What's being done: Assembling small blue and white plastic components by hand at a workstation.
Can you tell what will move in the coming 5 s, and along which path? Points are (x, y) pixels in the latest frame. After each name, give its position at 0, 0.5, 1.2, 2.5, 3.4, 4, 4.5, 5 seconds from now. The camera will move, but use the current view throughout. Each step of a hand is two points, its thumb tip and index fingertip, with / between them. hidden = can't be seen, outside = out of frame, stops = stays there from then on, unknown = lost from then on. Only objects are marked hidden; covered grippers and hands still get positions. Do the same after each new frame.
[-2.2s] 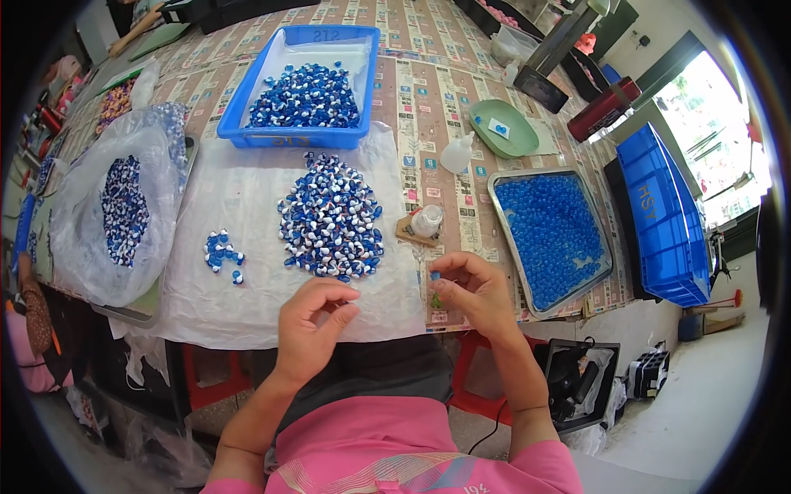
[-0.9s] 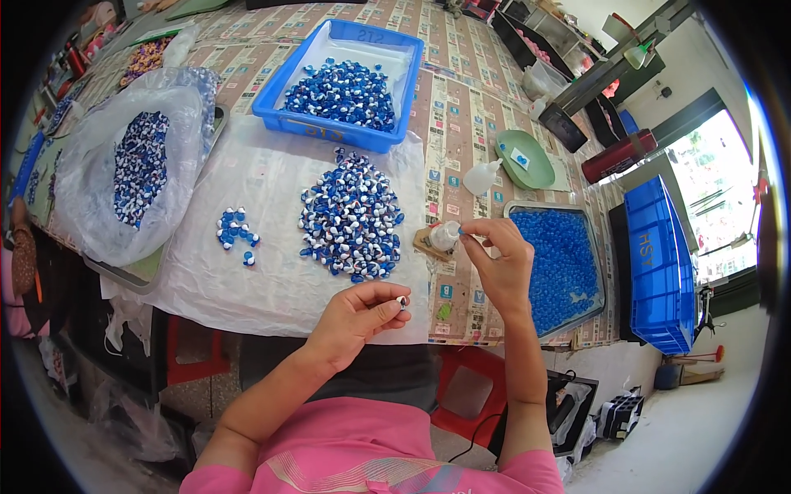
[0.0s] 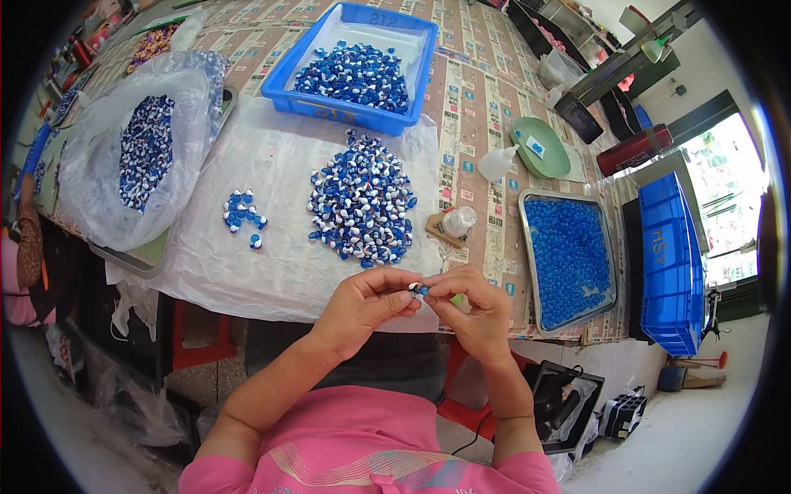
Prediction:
blue and white plastic piece: (415, 289) (416, 296) (370, 272) hidden hidden hidden hidden hidden
translucent blue plastic cap: (424, 290) (422, 296) (372, 274) hidden hidden hidden hidden hidden
blue and white plastic piece: hidden hidden hidden (349, 259) (424, 290) stops
translucent blue plastic cap: hidden hidden hidden (485, 283) (478, 280) (474, 281) (482, 270) (486, 226)
left hand: (406, 296)/(416, 279) (408, 297)/(419, 286) (357, 280)/(364, 266) (343, 267)/(350, 249) (416, 294)/(425, 282) (416, 297)/(424, 283) (412, 294)/(422, 280) (410, 294)/(418, 282)
right hand: (433, 300)/(432, 291) (431, 305)/(432, 300) (519, 273)/(520, 257) (488, 293)/(490, 278) (479, 291)/(478, 273) (471, 293)/(471, 275) (480, 281)/(481, 265) (487, 233)/(486, 219)

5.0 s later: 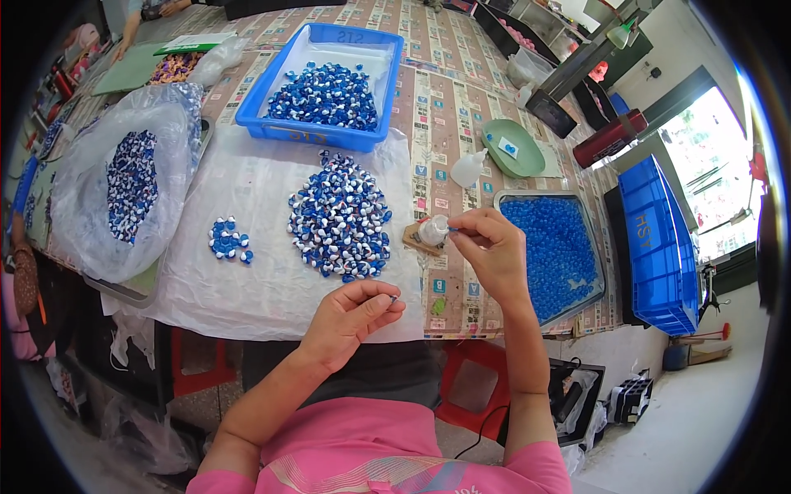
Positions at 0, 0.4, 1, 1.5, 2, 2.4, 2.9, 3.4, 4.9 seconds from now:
blue and white plastic piece: (394, 298) (391, 300) (400, 303) (403, 312) (400, 318) (354, 308) hidden hidden hidden
translucent blue plastic cap: (452, 230) (442, 224) (408, 306) (409, 314) (404, 319) (358, 309) hidden hidden hidden
left hand: (384, 302)/(392, 290) (382, 305)/(390, 291) (388, 307)/(398, 291) (393, 315)/(401, 302) (393, 320)/(398, 311) (347, 314)/(350, 300) (273, 248)/(278, 232) (311, 259)/(319, 243) (393, 308)/(398, 296)
right hand: (455, 237)/(452, 223) (447, 229)/(445, 217) (413, 314)/(412, 297) (415, 321)/(413, 305) (410, 326)/(409, 315) (426, 323)/(424, 305) (553, 262)/(556, 247) (545, 267)/(553, 252) (441, 292)/(440, 272)

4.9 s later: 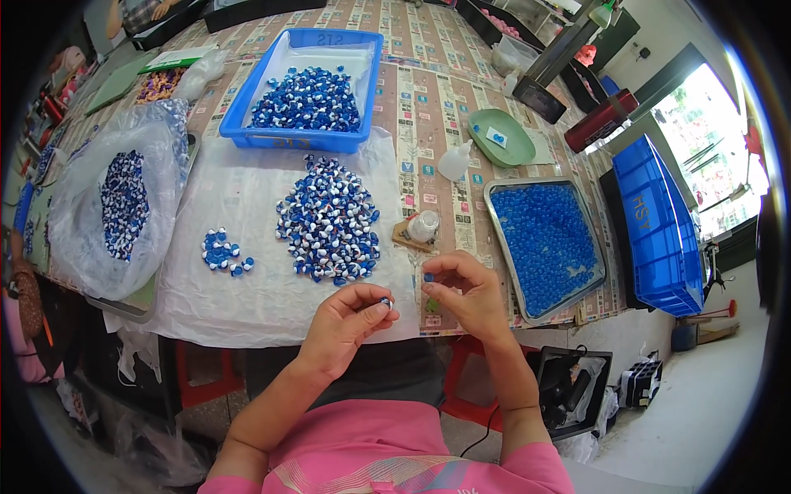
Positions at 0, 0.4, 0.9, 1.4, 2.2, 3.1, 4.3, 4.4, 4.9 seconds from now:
blue and white plastic piece: (386, 303) (386, 302) (383, 301) (385, 305) (381, 301) (391, 320) (394, 315) (394, 315) (381, 311)
translucent blue plastic cap: (429, 278) (427, 278) (436, 263) (432, 223) (392, 294) (395, 322) (438, 249) (440, 243) (421, 220)
left hand: (381, 307)/(384, 295) (379, 307)/(383, 294) (372, 304)/(379, 293) (373, 310)/(379, 298) (371, 307)/(379, 292) (381, 322)/(389, 311) (381, 318)/(390, 306) (381, 318)/(390, 306) (367, 315)/(377, 299)
right hand: (429, 288)/(426, 268) (426, 290)/(424, 273) (436, 276)/(436, 258) (437, 228)/(432, 213) (404, 300)/(397, 284) (405, 326)/(397, 314) (442, 264)/(440, 250) (443, 257)/(441, 244) (429, 224)/(423, 211)

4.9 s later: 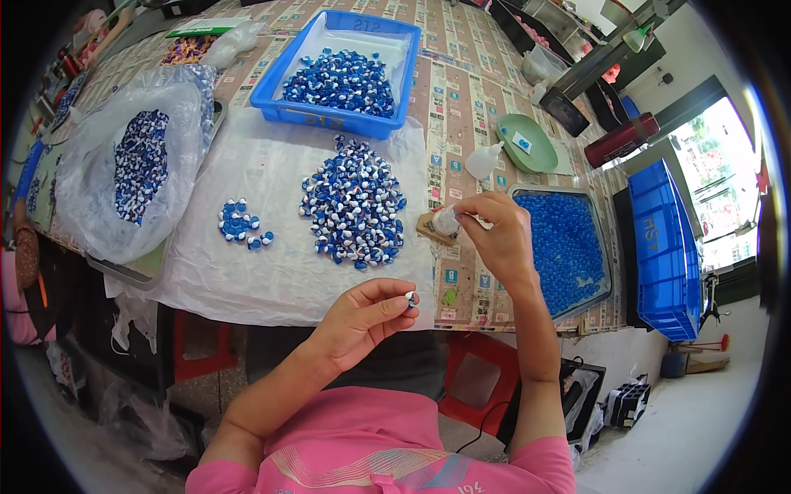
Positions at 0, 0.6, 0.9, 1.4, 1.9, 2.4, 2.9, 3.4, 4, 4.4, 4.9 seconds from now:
blue and white plastic piece: (412, 299) (419, 298) (422, 305) (420, 310) (413, 310) (286, 243) hidden hidden hidden hidden hidden
translucent blue plastic cap: (457, 214) (427, 298) (427, 306) (424, 311) (417, 311) (288, 243) hidden hidden hidden hidden hidden
blue and white plastic piece: hidden hidden hidden hidden hidden hidden hidden hidden (373, 273) (422, 293) hidden
translucent blue plastic cap: hidden hidden hidden hidden hidden hidden hidden (527, 261) (463, 281) (456, 284) (450, 282)
left hand: (398, 301)/(408, 287) (406, 299)/(416, 287) (409, 307)/(420, 295) (407, 308)/(419, 300) (400, 309)/(411, 302) (279, 250)/(279, 238) (265, 231)/(278, 218) (318, 237)/(326, 226) (371, 277)/(375, 265) (413, 299)/(419, 285) unknown
right hand: (464, 218)/(461, 206) (435, 306)/(435, 290) (435, 311)/(434, 298) (439, 315)/(433, 307) (432, 318)/(424, 311) (491, 284)/(491, 269) (553, 253)/(554, 241) (529, 268)/(534, 257) (458, 291)/(458, 269) (455, 291)/(454, 275) (451, 294)/(449, 276)

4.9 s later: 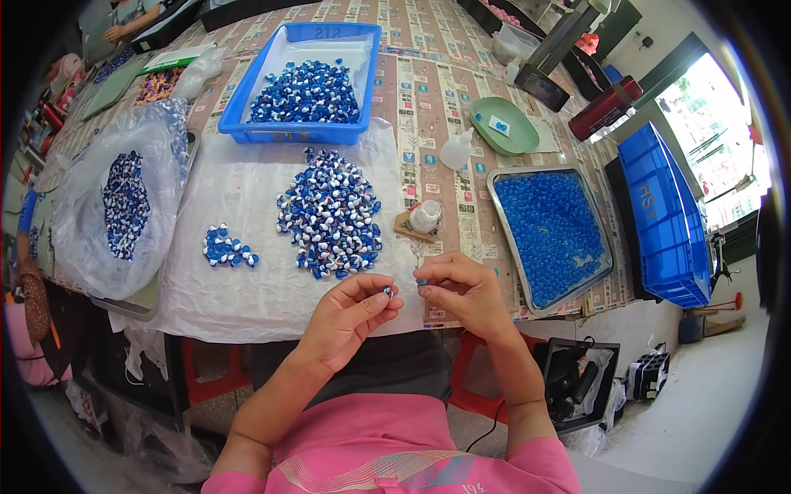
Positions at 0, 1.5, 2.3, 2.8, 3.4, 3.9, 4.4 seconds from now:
blue and white plastic piece: hidden (380, 287) (385, 295) (389, 300) (377, 301) (339, 301) (246, 255)
translucent blue plastic cap: (421, 282) (419, 223) (388, 294) (393, 300) (380, 302) (342, 301) (246, 255)
right hand: (425, 294)/(419, 275) (430, 228)/(425, 217) (404, 303)/(397, 295) (403, 307)/(401, 302) (393, 311)/(388, 295) (397, 311)/(391, 300) (410, 315)/(407, 306)

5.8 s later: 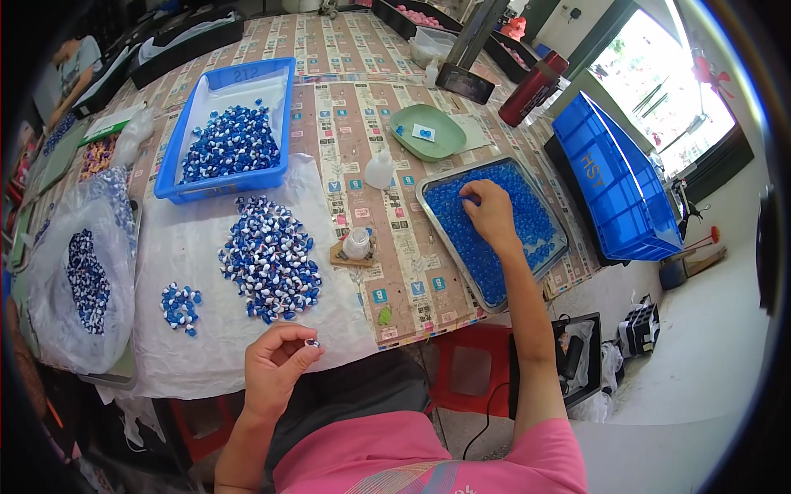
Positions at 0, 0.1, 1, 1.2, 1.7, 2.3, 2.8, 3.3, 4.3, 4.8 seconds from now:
blue and white plastic piece: (311, 342) (311, 345) (318, 327) (317, 328) (317, 329) (312, 327) (309, 328) (304, 324) (312, 332) (311, 338)
translucent blue plastic cap: hidden hidden (370, 289) (365, 291) (359, 292) (357, 273) (338, 235) (323, 271) (317, 331) (313, 338)
left hand: (313, 351)/(310, 336) (313, 351)/(309, 336) (313, 332)/(313, 321) (312, 332)/(312, 321) (311, 333)/(312, 321) (305, 333)/(310, 316) (303, 335)/(308, 319) (299, 333)/(303, 316) (304, 338)/(307, 328) (302, 341)/(305, 331)
right hand: (467, 202)/(465, 192) (465, 207)/(462, 195) (374, 295)/(364, 281) (370, 298)/(360, 283) (363, 299)/(354, 284) (364, 281)/(357, 269) (346, 241)/(338, 228) (337, 275)/(330, 264) (329, 337)/(324, 330) (330, 339)/(321, 340)

